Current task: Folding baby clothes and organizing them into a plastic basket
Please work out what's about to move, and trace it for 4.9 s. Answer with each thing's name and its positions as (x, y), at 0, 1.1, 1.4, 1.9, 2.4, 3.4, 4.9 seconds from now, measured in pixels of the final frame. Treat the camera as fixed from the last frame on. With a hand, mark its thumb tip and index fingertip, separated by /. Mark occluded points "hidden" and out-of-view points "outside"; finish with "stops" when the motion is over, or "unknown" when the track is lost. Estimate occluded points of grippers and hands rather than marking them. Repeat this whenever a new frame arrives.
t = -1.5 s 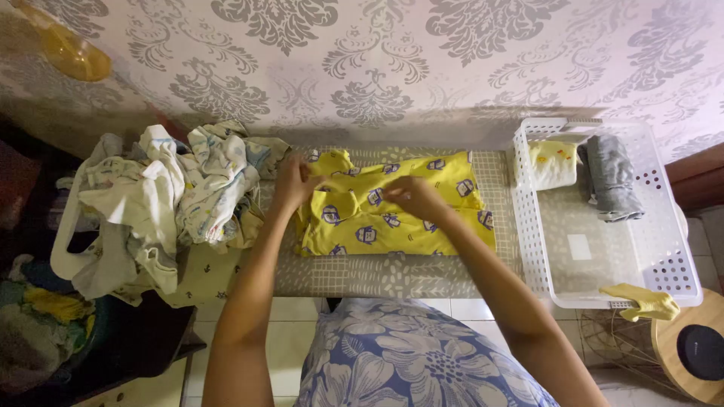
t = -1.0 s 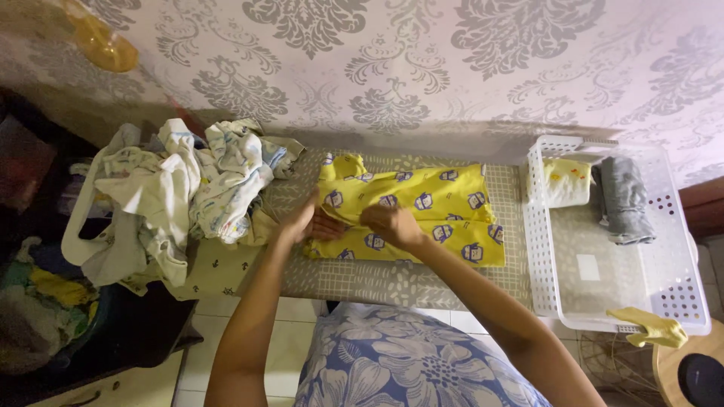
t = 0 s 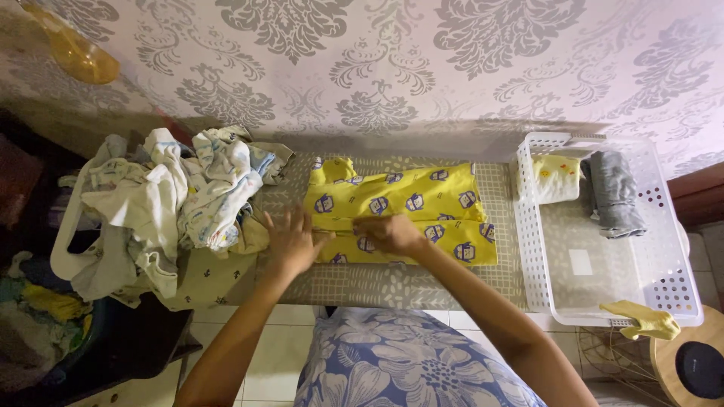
yellow printed baby shirt: (400, 213) (398, 239) (399, 235) (397, 238) (395, 237) (395, 237) (344, 236)
left hand: (330, 236)/(308, 212) (316, 258)/(341, 242) (311, 257)/(343, 250) (319, 232)/(304, 206) (366, 235)/(351, 202) (417, 257)/(416, 226) (329, 227)/(321, 204)
right hand: (363, 234)/(358, 230) (478, 269)/(467, 251) (382, 263)/(367, 239) (354, 242)/(360, 232) (396, 237)/(397, 211) (465, 242)/(480, 233) (362, 273)/(363, 232)

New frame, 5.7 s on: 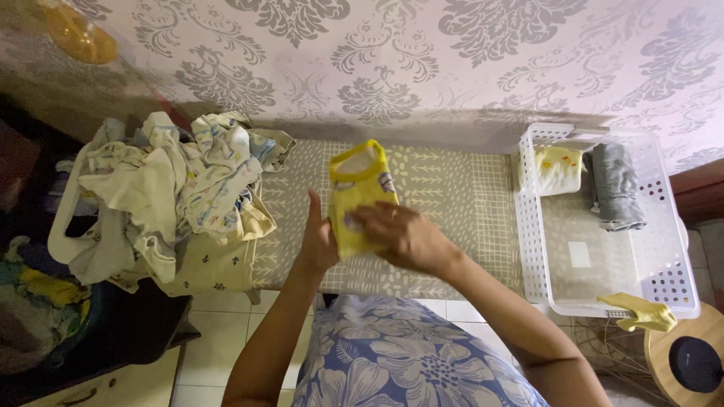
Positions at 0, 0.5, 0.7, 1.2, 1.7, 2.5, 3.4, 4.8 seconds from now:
yellow printed baby shirt: (363, 199) (392, 217) (392, 219) (504, 237) (543, 236) (546, 243) (546, 242) (394, 201)
left hand: (319, 156)/(353, 193) (402, 202)/(396, 199) (400, 205)/(388, 200) (506, 231)/(502, 213) (541, 244)/(535, 219) (550, 288)/(542, 233) (544, 283)/(539, 232) (315, 184)/(328, 170)
right hand: (371, 242)/(365, 236) (401, 272)/(398, 260) (411, 250)/(414, 233) (498, 241)/(498, 234) (540, 237)/(536, 226) (537, 250)/(549, 223) (536, 230)/(549, 234) (482, 176)/(456, 162)

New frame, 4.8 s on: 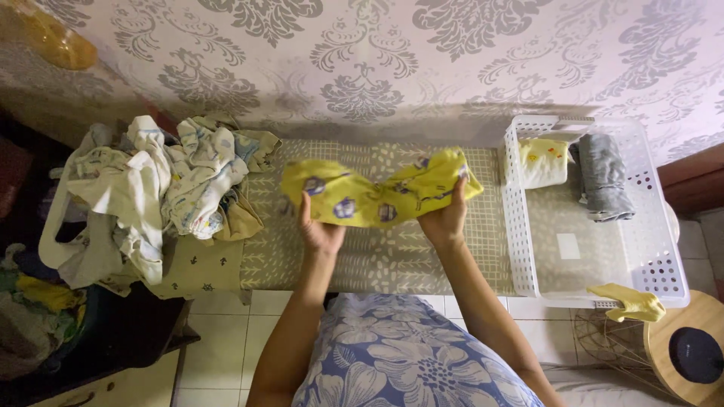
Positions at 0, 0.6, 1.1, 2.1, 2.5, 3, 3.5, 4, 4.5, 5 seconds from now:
yellow printed baby shirt: (380, 198) (403, 196) (399, 191) (402, 214) (583, 195) (535, 207) (570, 241) (598, 250) (611, 252) (611, 252)
left hand: (300, 182)/(314, 169) (360, 218)/(368, 180) (388, 226)/(368, 185) (396, 214)/(394, 186) (483, 209)/(488, 193) (535, 291)/(545, 263) (526, 288)/(535, 264) (530, 288)/(530, 267) (490, 283)/(505, 254) (313, 237)/(309, 228)
right hand: (467, 170)/(441, 157) (437, 192)/(428, 182) (414, 184)/(416, 182) (410, 231)/(403, 186) (592, 196)/(596, 190) (531, 231)/(524, 224) (567, 265)/(540, 245) (583, 278)/(577, 243) (554, 254)/(559, 221) (418, 227)/(409, 201)

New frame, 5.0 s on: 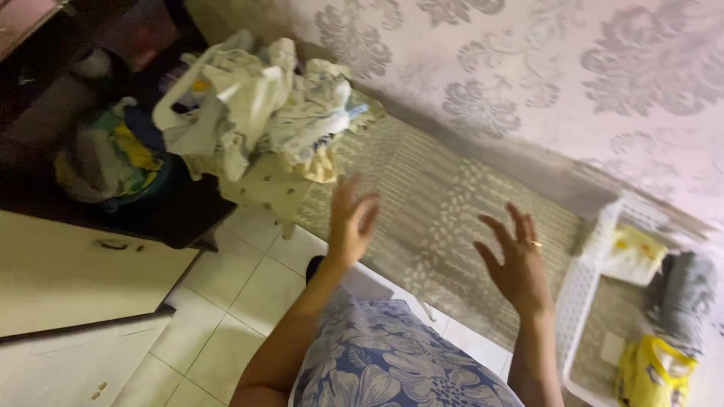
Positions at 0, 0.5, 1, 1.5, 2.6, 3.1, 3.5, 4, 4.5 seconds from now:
white patterned baby pants: (311, 111) (315, 104) (435, 140) (486, 189) (551, 225) (495, 209) (516, 174) (497, 190) (512, 157)
left hand: (376, 208)/(377, 197) (302, 130)/(293, 113) (404, 162)/(429, 68) (465, 154)/(482, 135) (552, 135)/(562, 160) (474, 95)/(461, 94) (477, 159)/(474, 116) (455, 163)/(466, 117) (443, 146)/(448, 125)
right hand: (477, 246)/(482, 218) (332, 194)/(329, 164) (423, 119)/(435, 100) (547, 200)/(573, 181) (625, 224)/(682, 223) (569, 168)/(554, 184) (552, 163)/(544, 137) (553, 191)/(571, 190) (589, 158)/(598, 162)

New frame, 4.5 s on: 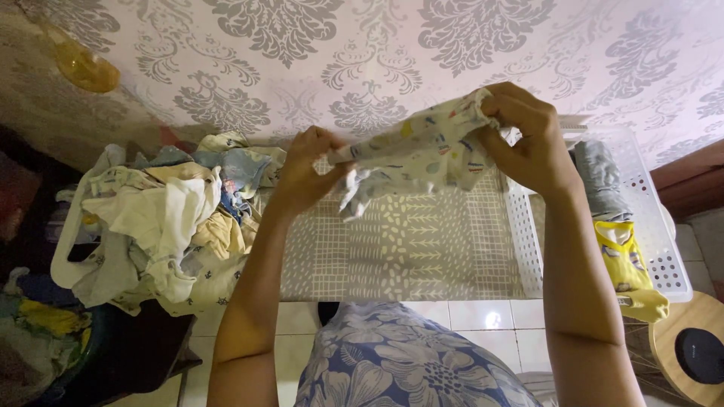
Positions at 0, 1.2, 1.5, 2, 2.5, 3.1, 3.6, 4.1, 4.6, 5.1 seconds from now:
white patterned baby pants: (416, 147) (398, 207) (396, 212) (395, 213) stops
left hand: (356, 167)/(350, 148) (315, 220)/(303, 213) (306, 221)/(294, 233) (314, 229)/(308, 229) (312, 229)/(317, 207) (324, 209)/(326, 203) (360, 204)/(353, 201) (383, 231)/(379, 205) (376, 248)/(378, 247) (375, 241)/(376, 242)
right hand: (472, 124)/(479, 126) (477, 204)/(488, 199) (447, 215)/(443, 214) (350, 244)/(340, 228) (328, 244)/(329, 211) (394, 239)/(392, 235) (378, 248)/(378, 246) (396, 225)/(393, 200) (392, 223)/(388, 222) (374, 196)/(375, 193)

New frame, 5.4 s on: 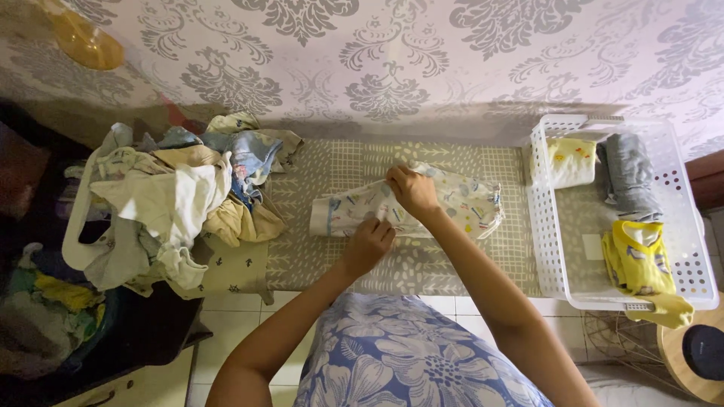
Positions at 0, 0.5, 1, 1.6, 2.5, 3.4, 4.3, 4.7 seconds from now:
left hand: (388, 233)/(390, 236) (382, 215)/(388, 204) (383, 248)/(372, 196) (371, 231)/(342, 191) (350, 208)/(342, 191) (325, 209)/(332, 201) (410, 179)/(404, 150) (347, 174)/(341, 152)
right hand: (389, 181)/(390, 179) (389, 193)/(386, 186) (420, 219)/(436, 189) (442, 226)/(455, 203) (470, 205)/(478, 177) (485, 217)/(464, 189) (395, 202)/(397, 180) (440, 189)/(451, 165)

